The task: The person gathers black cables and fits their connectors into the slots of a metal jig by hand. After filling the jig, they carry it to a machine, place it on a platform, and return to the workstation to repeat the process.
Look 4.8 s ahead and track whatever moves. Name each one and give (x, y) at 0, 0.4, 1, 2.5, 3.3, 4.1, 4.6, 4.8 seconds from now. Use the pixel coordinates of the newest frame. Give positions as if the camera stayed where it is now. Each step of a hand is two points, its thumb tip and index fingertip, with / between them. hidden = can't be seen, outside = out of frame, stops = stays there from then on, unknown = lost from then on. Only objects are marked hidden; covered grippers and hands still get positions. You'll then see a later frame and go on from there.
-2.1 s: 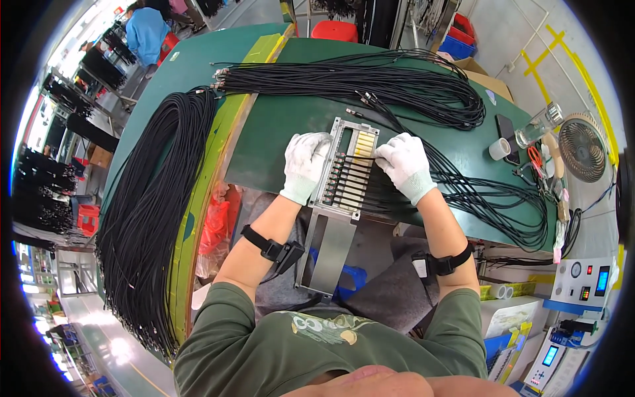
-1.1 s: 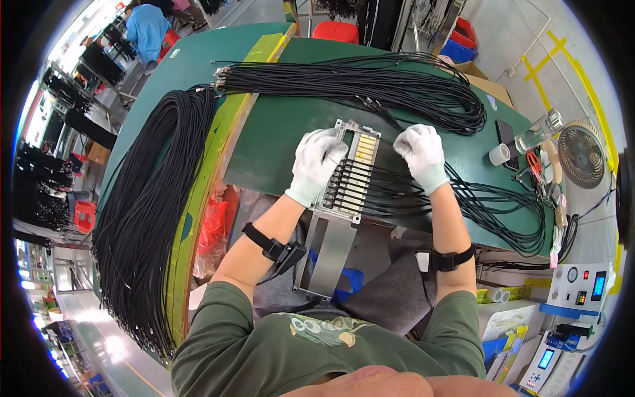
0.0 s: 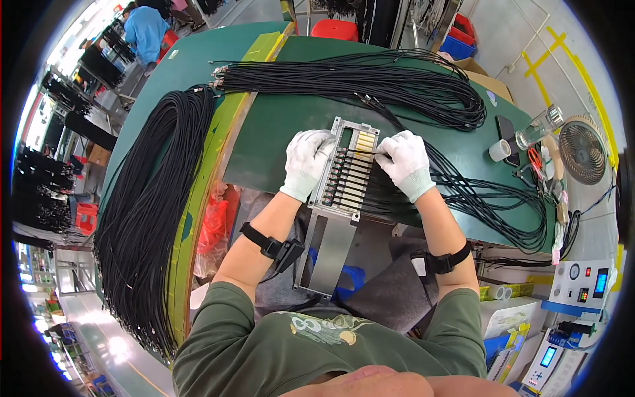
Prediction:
black cable with connector: hidden hidden (408, 133) (363, 154) (372, 151) (375, 155) (375, 155) hidden
black cable with connector: hidden hidden hidden hidden hidden (399, 130) (377, 146) (364, 152)
left hand: (333, 146)/(330, 141) (356, 164)/(358, 152) (358, 165)/(360, 151) (353, 155)/(350, 150) (332, 142)/(330, 139) (357, 165)/(361, 152) (346, 143)/(341, 140) (352, 152)/(349, 149)
right hand: (379, 156)/(383, 153) (374, 155)/(379, 151) (408, 131)/(412, 130) (362, 163)/(364, 152) (380, 153)/(383, 153) (401, 128)/(407, 127) (383, 149)/(386, 143) (358, 157)/(361, 148)

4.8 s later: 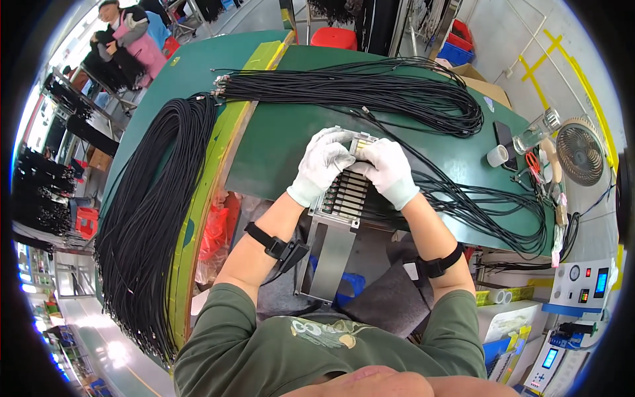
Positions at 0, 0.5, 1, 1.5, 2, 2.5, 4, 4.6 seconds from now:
black cable with connector: hidden hidden hidden hidden hidden (386, 136) (359, 153) (375, 145)
left hand: (352, 160)/(348, 157) (347, 156)/(346, 154) (328, 143)/(321, 145) (333, 145)/(331, 140) (335, 146)/(335, 141) (358, 167)/(360, 153) (349, 152)/(344, 149) (332, 134)/(330, 130)
right hand: (357, 165)/(360, 156) (353, 163)/(356, 156) (375, 159)/(379, 156) (381, 156)/(384, 155) (379, 157)/(384, 156) (387, 142)/(393, 140) (359, 158)/(362, 150) (382, 150)/(385, 150)

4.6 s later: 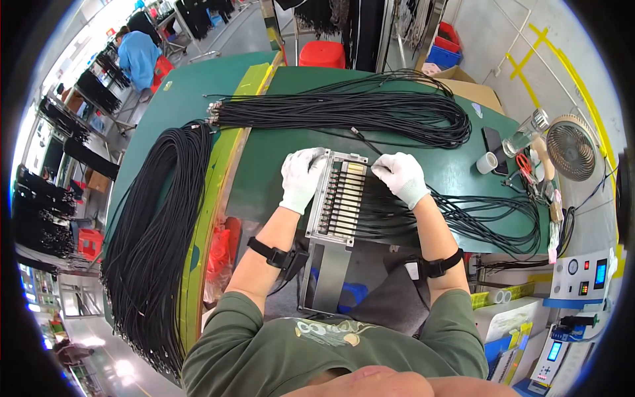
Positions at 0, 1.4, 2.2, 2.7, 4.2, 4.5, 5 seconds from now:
hinged metal jig lid: (324, 279) (324, 279) (324, 279) (324, 279) (329, 276) (333, 244) (347, 199)
black cable with connector: (375, 148) (368, 171) (377, 166) (364, 162) hidden hidden hidden
left hand: (324, 159)/(322, 155) (340, 166)/(335, 160) (332, 163)/(326, 161) (325, 160)/(324, 155) (317, 191)/(318, 179) stops
right hand: (372, 171)/(376, 170) (378, 176)/(376, 169) (386, 168)/(388, 163) (372, 167)/(374, 163) (348, 283)/(327, 279) (357, 251)/(348, 237) (410, 208)/(411, 188)

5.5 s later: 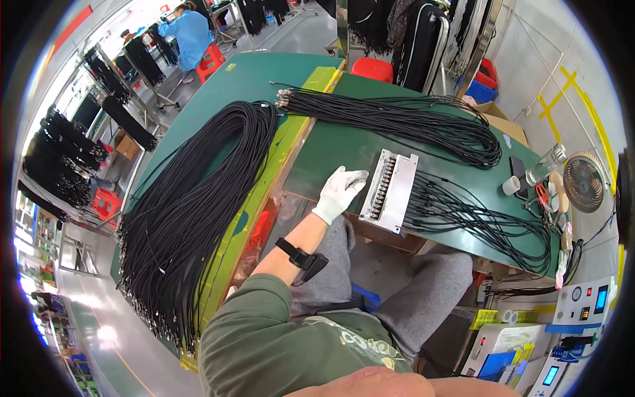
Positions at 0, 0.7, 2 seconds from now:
left hand: (360, 184)/(364, 177) (359, 182)/(362, 175) (409, 234)/(412, 213)
right hand: (516, 377)/(512, 379) outside (532, 360)/(538, 353)

